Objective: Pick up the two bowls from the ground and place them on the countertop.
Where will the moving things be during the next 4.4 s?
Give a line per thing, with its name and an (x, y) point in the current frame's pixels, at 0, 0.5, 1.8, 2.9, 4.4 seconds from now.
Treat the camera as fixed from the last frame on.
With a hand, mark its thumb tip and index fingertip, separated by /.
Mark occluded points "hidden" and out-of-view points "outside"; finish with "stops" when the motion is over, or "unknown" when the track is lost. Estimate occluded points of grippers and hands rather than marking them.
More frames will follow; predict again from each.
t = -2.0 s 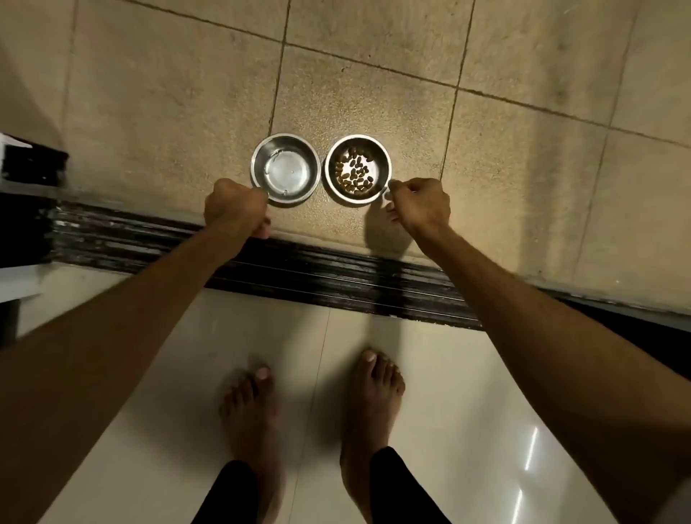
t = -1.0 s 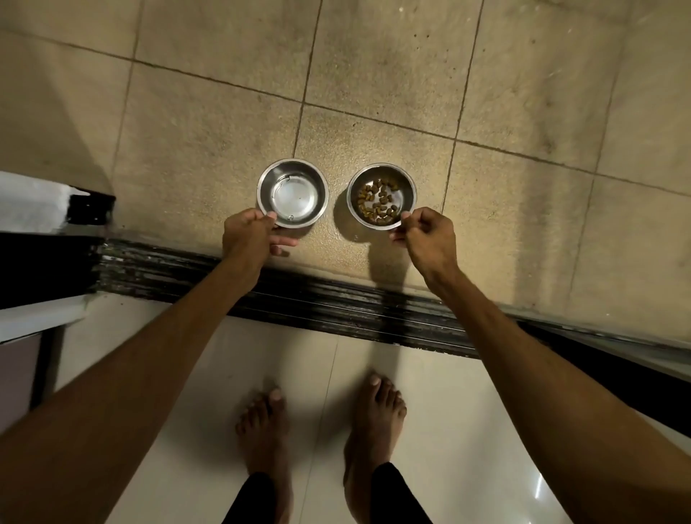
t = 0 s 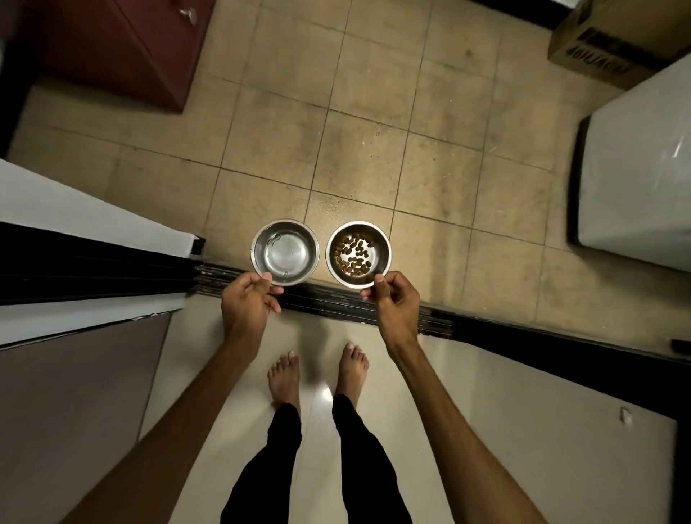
steel bowl without kibble: (285, 253) (227, 307) hidden hidden hidden
steel bowl with kibble: (358, 255) (365, 303) hidden hidden hidden
left hand: (265, 279)/(272, 286) (202, 347)/(210, 365) unknown
right hand: (380, 276)/(373, 289) (401, 338)/(391, 356) unknown

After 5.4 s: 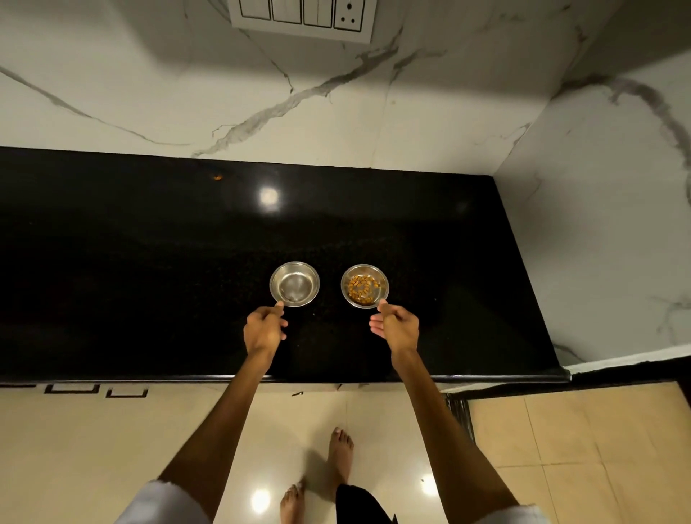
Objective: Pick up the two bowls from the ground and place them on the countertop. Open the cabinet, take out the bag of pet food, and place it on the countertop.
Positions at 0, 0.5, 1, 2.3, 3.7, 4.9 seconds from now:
left hand: (278, 304)/(284, 314) (273, 307)/(279, 317) (277, 306)/(284, 309) outside outside outside
right hand: (382, 304)/(379, 307) (380, 310)/(375, 313) (394, 305)/(381, 314) outside outside outside

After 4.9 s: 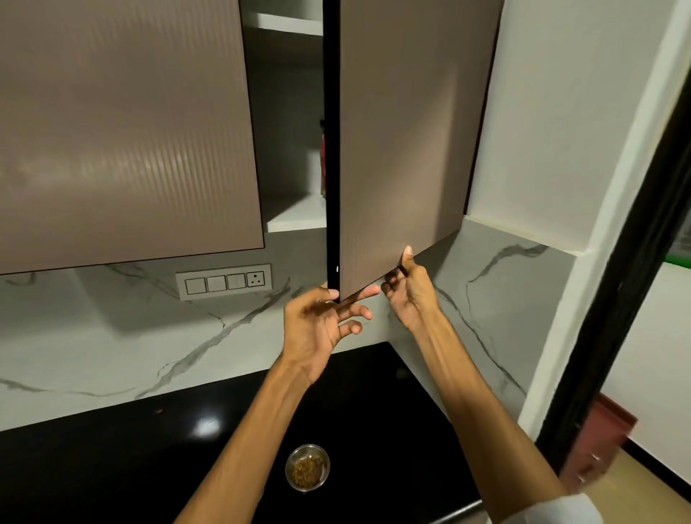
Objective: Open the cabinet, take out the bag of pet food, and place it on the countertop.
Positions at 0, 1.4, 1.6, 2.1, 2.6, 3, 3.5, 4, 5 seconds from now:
ribbed taupe cabinet door with white inside: (405, 135) (580, 123) (571, 127) (569, 129) (568, 134) (579, 131) (497, 139) stops
left hand: (341, 293)/(343, 300) outside/(641, 303) outside/(659, 301) outside/(672, 297) outside/(673, 297) outside/(674, 305) (595, 299)/(578, 291) (453, 283)/(445, 277) (332, 187)/(336, 195)
right hand: (403, 249)/(393, 262) outside outside outside outside outside (658, 259)/(656, 242) (498, 254)/(494, 242) (390, 195)/(389, 188)

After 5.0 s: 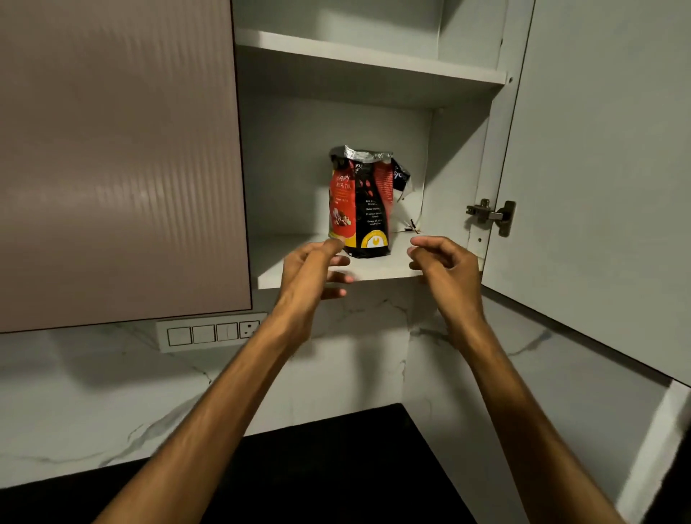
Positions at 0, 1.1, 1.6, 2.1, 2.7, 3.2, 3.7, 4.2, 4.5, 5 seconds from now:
red and black pet food bag: (362, 203) (364, 205) (366, 205) (371, 204) (386, 201) (401, 208) (409, 277) (409, 374) (406, 427) (391, 479)
left hand: (340, 240)/(344, 249) (339, 193)/(340, 211) (338, 194)/(352, 212) (346, 188)/(357, 204) (357, 183)/(361, 203) (360, 187)/(377, 214) (355, 253)/(378, 280) (351, 359)/(367, 372) (351, 417)/(369, 430) (346, 477)/(367, 496)
right hand: (415, 250)/(413, 240) (388, 198)/(387, 211) (384, 200)/(382, 212) (388, 197)/(384, 208) (408, 194)/(403, 204) (430, 200)/(420, 213) (446, 264)/(432, 272) (451, 367)/(435, 368) (443, 422)/(431, 425) (424, 478)/(409, 478)

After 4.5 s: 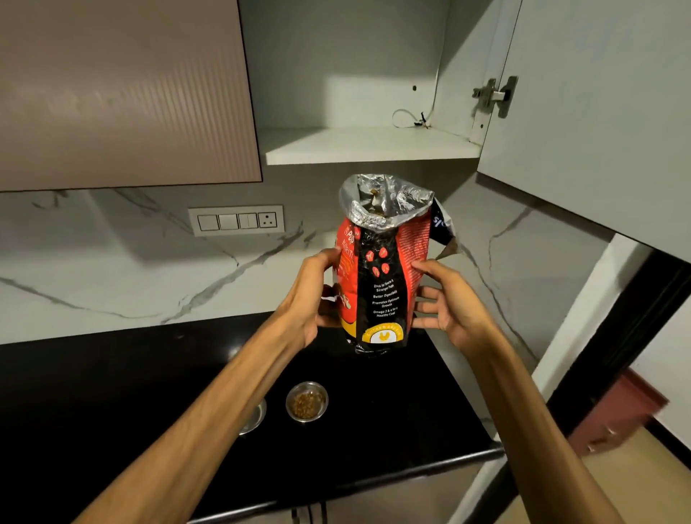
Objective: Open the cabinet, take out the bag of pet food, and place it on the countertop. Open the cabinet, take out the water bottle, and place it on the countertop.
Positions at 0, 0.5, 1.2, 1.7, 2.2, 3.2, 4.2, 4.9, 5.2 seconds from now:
red and black pet food bag: (381, 265) (374, 313) (368, 340) (371, 350) (371, 362) stops
left hand: (337, 253)/(352, 266) (338, 309)/(354, 323) (345, 345)/(353, 342) (350, 364)/(351, 355) (352, 377)/(351, 369) (354, 373)/(352, 364) (349, 355)/(345, 344) (431, 303)/(432, 285) (514, 292)/(518, 276)
right hand: (412, 263)/(404, 270) (400, 315)/(389, 318) (389, 353)/(384, 345) (388, 366)/(387, 357) (390, 378)/(386, 370) (390, 375)/(389, 364) (426, 362)/(417, 353) (499, 313)/(496, 293) (577, 307)/(583, 265)

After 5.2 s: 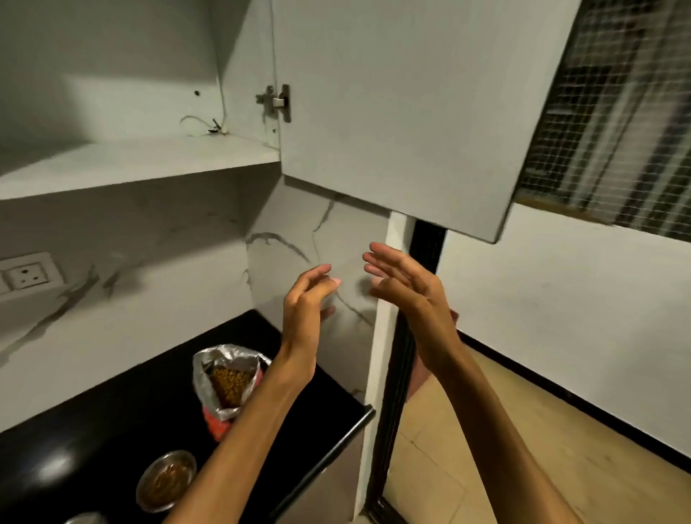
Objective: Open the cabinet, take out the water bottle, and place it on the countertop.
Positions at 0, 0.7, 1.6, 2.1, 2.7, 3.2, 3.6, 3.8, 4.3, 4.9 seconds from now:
ribbed taupe cabinet door with white inside: (416, 108) (416, 108) (422, 27) (391, 11) (336, 18) (209, 15) outside outside (116, 2) (132, 13)
left hand: (334, 280)/(334, 264) (459, 235)/(458, 244) (472, 240)/(481, 240) (428, 259)/(437, 265) (350, 268)/(377, 283) (225, 277)/(274, 281) (94, 268)/(158, 273) (65, 263)/(131, 266) (10, 247)/(64, 245) outside/(12, 236)
right hand: (377, 279)/(374, 243) (558, 202)/(560, 174) (515, 189)/(562, 134) (451, 174)/(493, 104) (361, 181)/(404, 94) (209, 187)/(238, 85) (67, 190)/(81, 105) (19, 184)/(33, 100) outside outside

